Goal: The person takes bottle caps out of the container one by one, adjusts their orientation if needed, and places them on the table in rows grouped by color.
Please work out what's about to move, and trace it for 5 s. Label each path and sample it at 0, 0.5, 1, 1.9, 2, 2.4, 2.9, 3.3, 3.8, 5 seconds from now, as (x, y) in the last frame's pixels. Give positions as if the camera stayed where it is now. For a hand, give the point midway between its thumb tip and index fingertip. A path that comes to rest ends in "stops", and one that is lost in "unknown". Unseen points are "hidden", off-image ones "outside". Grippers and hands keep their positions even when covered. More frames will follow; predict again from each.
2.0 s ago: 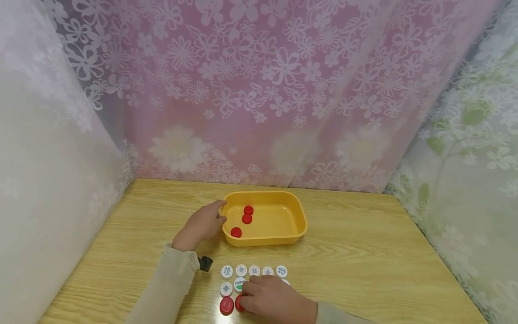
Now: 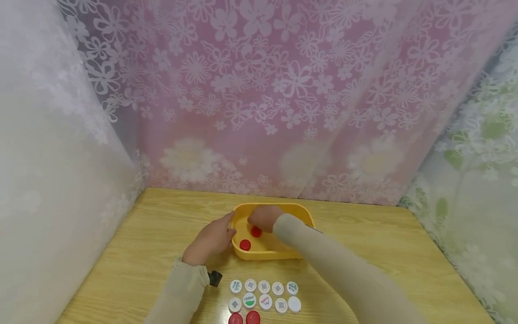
red bottle cap: hidden hidden hidden hidden hidden (260, 218) (273, 300) hidden hidden (266, 319)
right hand: (261, 225) (263, 227) (263, 226) (262, 224) (262, 224) (265, 223) (275, 301) outside outside (264, 225)

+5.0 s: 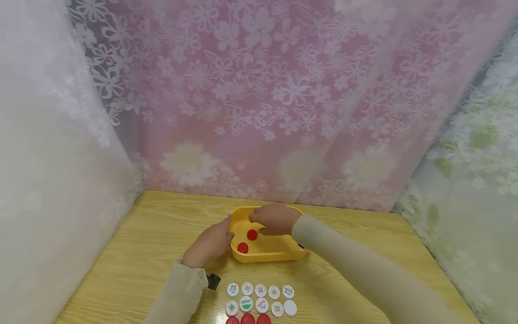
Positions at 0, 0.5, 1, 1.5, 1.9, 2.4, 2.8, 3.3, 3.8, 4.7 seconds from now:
red bottle cap: (252, 235) (250, 236) (249, 237) (257, 240) (273, 305) outside stops
right hand: (261, 228) (256, 236) (256, 235) (259, 243) (277, 308) outside outside (284, 300) (271, 229) (246, 250)

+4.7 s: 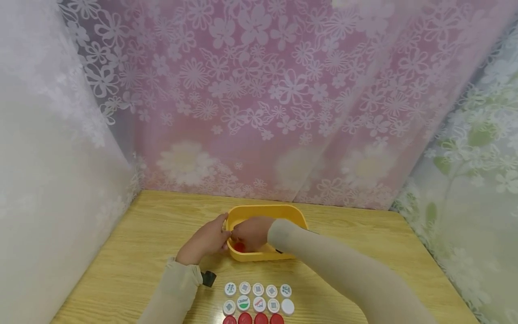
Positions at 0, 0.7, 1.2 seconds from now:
red bottle cap: (240, 247) (239, 246) (263, 247)
right hand: (245, 248) (244, 245) (266, 243)

